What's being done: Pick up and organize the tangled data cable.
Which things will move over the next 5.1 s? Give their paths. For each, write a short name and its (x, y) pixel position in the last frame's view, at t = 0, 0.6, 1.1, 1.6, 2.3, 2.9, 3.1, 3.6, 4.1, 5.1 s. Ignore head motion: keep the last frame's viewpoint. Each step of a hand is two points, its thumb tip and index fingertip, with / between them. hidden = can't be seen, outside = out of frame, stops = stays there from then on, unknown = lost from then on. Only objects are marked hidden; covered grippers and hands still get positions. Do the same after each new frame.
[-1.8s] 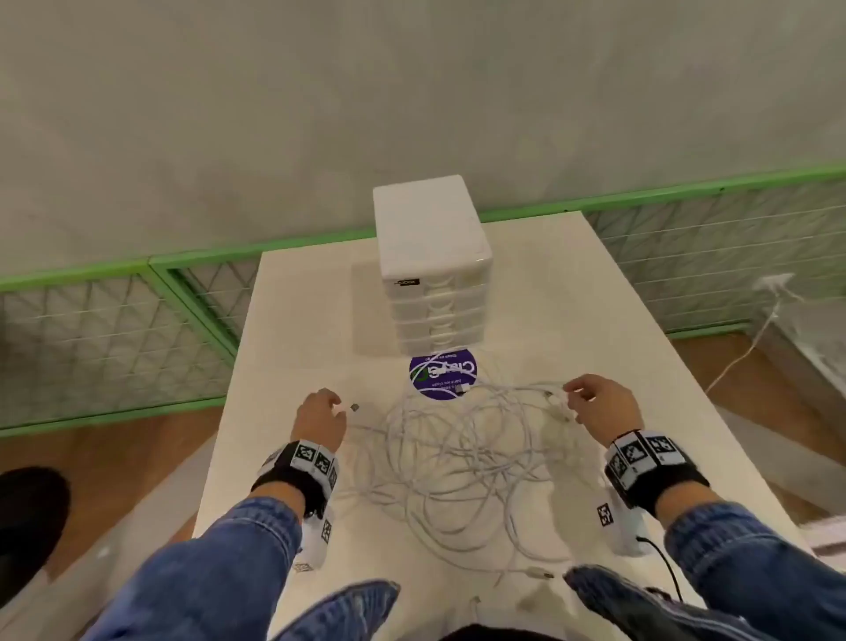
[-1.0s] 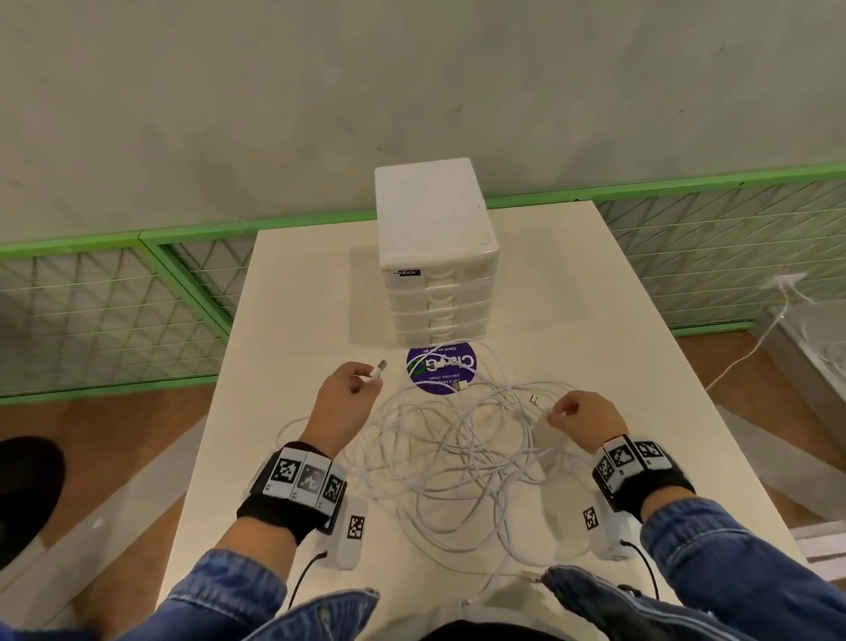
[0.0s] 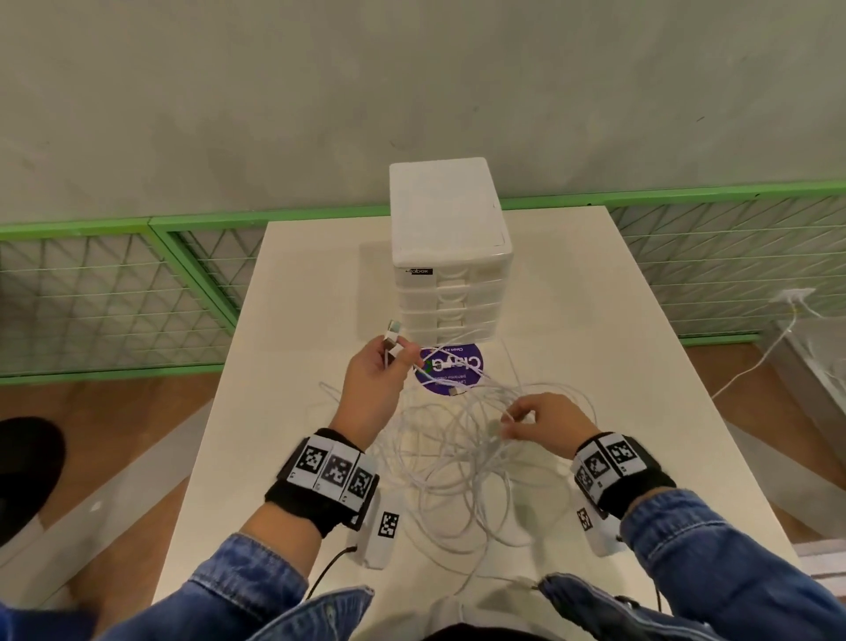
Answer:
tangled white data cables: (463, 456) (455, 457) (464, 455) (478, 472) (492, 463) (502, 479) (491, 478) (458, 432) (468, 419) (466, 417)
left hand: (411, 344)/(414, 358) (412, 347)/(424, 374) (416, 338)/(414, 373) (473, 356)/(475, 358) (461, 379)/(486, 406) (474, 331)/(491, 381) (472, 298)/(500, 335) (410, 212)/(456, 244) (418, 214)/(446, 232) (443, 230)/(435, 295)
right hand: (499, 433)/(506, 427) (483, 382)/(479, 380) (509, 346)/(507, 344) (472, 370)/(475, 361) (515, 579)/(519, 569) (507, 348)/(501, 334) (486, 322)/(485, 323) (456, 408)/(457, 414) (478, 382)/(486, 394) (481, 401)/(448, 338)

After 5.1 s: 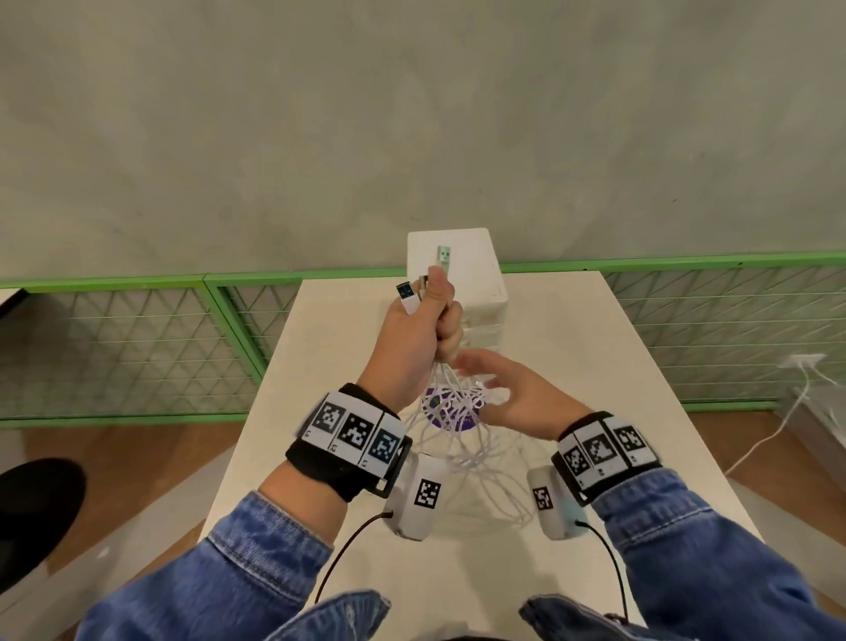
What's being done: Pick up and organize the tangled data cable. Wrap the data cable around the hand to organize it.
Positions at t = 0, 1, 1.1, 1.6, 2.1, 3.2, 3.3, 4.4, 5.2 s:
tangled white data cables: (459, 416) (456, 438) (455, 442) (479, 461) (465, 465) (458, 436) (460, 444) (462, 426) (461, 418)
left hand: (439, 266)/(434, 313) (431, 282)/(429, 334) (417, 296)/(414, 338) (472, 355)/(466, 388) (467, 364)/(440, 393) (423, 339)/(412, 370) (429, 345)/(419, 375) (408, 336)/(400, 372) (391, 332)/(386, 366)
right hand: (475, 413)/(447, 359) (437, 383)/(428, 391) (441, 384)/(432, 395) (453, 379)/(440, 387) (473, 393)/(474, 424) (454, 477)/(464, 470) (461, 470)/(468, 462) (485, 391)/(483, 384) (515, 360)/(528, 344)

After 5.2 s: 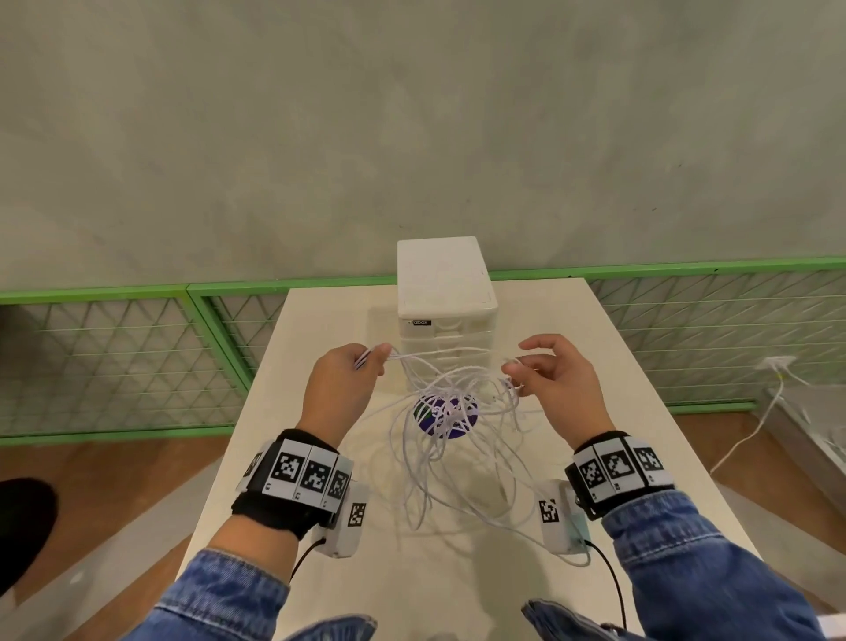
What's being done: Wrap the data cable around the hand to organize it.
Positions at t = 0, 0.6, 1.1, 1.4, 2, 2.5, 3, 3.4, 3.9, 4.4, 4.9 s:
tangled white data cables: (456, 426) (453, 429) (460, 432) (452, 436) (463, 445) (447, 418) (444, 425) (444, 434) (430, 428) (443, 427) (450, 421)
left hand: (384, 340)/(380, 374) (387, 346)/(382, 380) (396, 345)/(389, 378) (408, 344)/(402, 377) (459, 405)/(430, 390) (402, 380)/(386, 374) (400, 372)/(387, 375) (414, 372)/(402, 374) (396, 366)/(373, 367) (423, 364)/(402, 364) (417, 360)/(395, 362)
right hand: (508, 366)/(520, 350) (502, 356)/(495, 343) (513, 351)/(500, 361) (508, 361)/(497, 382) (471, 364)/(458, 379) (560, 363)/(552, 323) (550, 395)/(542, 375) (460, 429)/(461, 430) (572, 391)/(557, 385) (471, 400)/(467, 362) (530, 367)/(516, 364)

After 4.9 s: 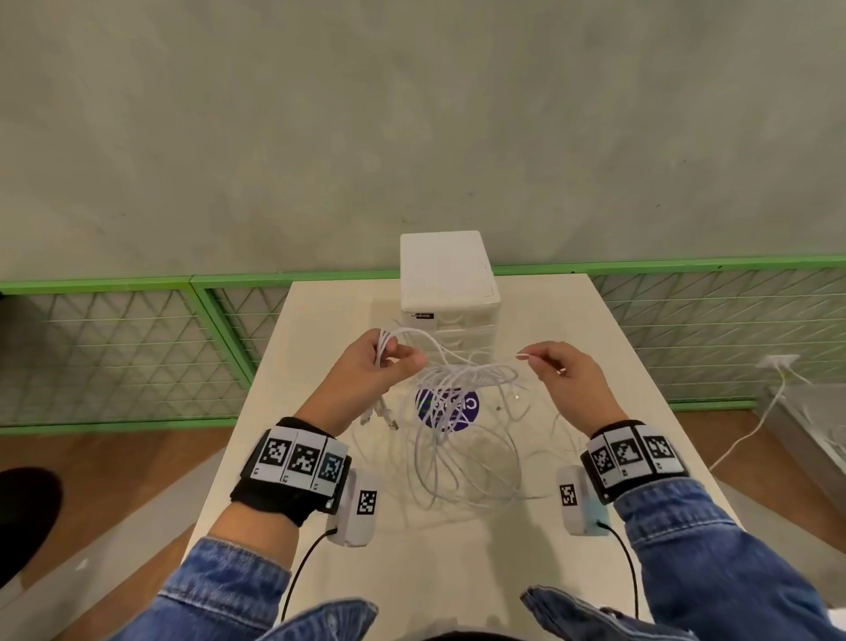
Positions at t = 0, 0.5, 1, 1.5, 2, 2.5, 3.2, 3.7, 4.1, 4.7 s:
tangled white data cables: (452, 412) (454, 426) (463, 418) (465, 418) (470, 417) (465, 414) (467, 418) (456, 434) (449, 435) (442, 425)
left hand: (420, 352)/(398, 353) (442, 316)/(444, 350) (447, 329)/(446, 365) (388, 325)/(387, 357) (396, 310)/(387, 343) (379, 299)/(382, 330) (351, 336)/(358, 355) (389, 327)/(398, 343) (382, 308)/(391, 327) (342, 310)/(357, 323)
right hand: (532, 360)/(518, 357) (446, 434)/(443, 432) (482, 350)/(468, 338) (499, 402)/(479, 377) (494, 392)/(485, 372) (506, 393)/(499, 381) (543, 349)/(529, 348) (541, 388)/(529, 358) (460, 404)/(446, 391) (505, 390)/(496, 398)

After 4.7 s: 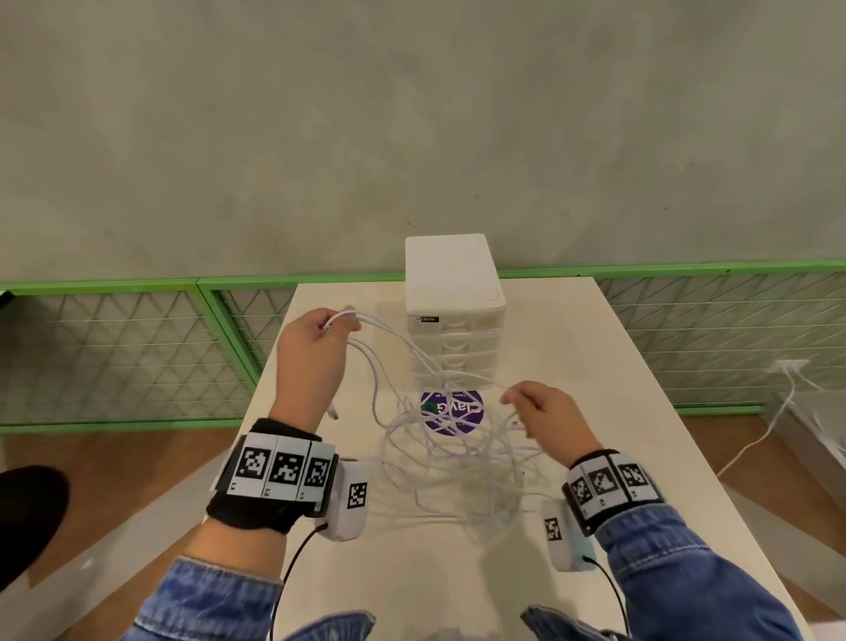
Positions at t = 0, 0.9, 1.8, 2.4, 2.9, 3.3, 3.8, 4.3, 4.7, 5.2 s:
tangled white data cables: (447, 430) (460, 431) (457, 415) (462, 402) (457, 406) (460, 423) (458, 427) (453, 432) (456, 431) (467, 429)
left hand: (347, 313)/(362, 327) (451, 363)/(447, 357) (400, 281)/(419, 316) (451, 348)/(405, 356) (449, 352)/(412, 352) (454, 363)/(435, 361) (441, 351)/(451, 356) (445, 345)/(464, 340) (466, 387)/(457, 348) (382, 341)/(406, 341)
right hand: (510, 394)/(501, 403) (446, 370)/(440, 374) (431, 448)/(446, 381) (485, 365)/(469, 367) (484, 369)/(467, 368) (463, 375)/(459, 364) (487, 358)/(459, 368) (469, 370)/(462, 341) (456, 366)/(454, 334) (587, 361)/(566, 339)

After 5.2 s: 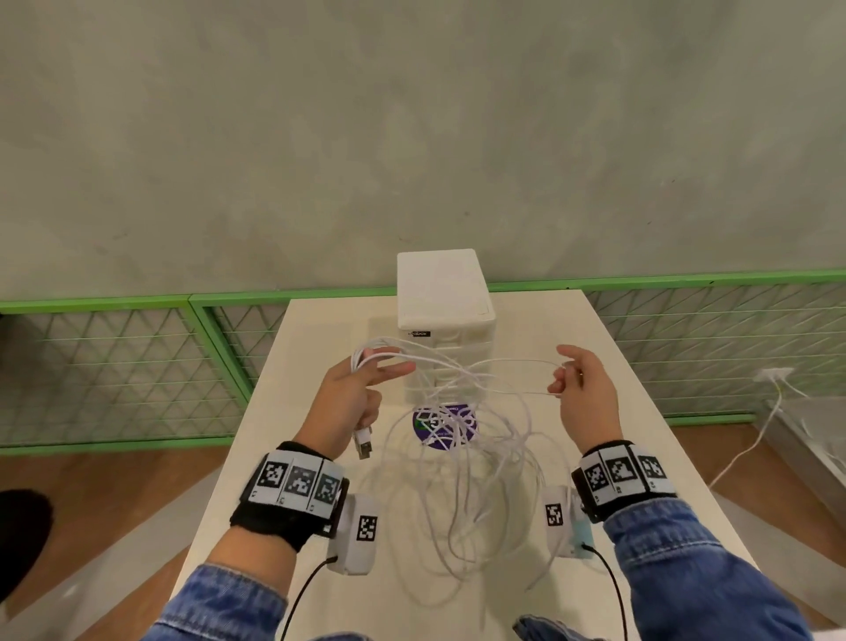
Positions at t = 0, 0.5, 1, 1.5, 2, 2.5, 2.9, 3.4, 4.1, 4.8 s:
tangled white data cables: (460, 443) (461, 464) (454, 471) (452, 469) (443, 464) (437, 434) (463, 385) (485, 400) (447, 439) (469, 404)
left hand: (374, 357)/(398, 356) (439, 376)/(461, 357) (432, 386)/(447, 407) (421, 378)/(447, 380) (387, 347)/(415, 342) (404, 292)/(431, 306) (376, 309)/(403, 310) (415, 353)/(421, 363) (440, 328)/(457, 348) (373, 299)/(395, 311)
right hand: (576, 373)/(555, 352) (479, 387)/(466, 396) (573, 357)/(557, 337) (475, 380)/(461, 368) (526, 406)/(554, 396) (436, 469)/(407, 475) (455, 400)/(445, 400) (469, 404)/(501, 375) (433, 430)/(432, 388) (451, 419)/(465, 444)

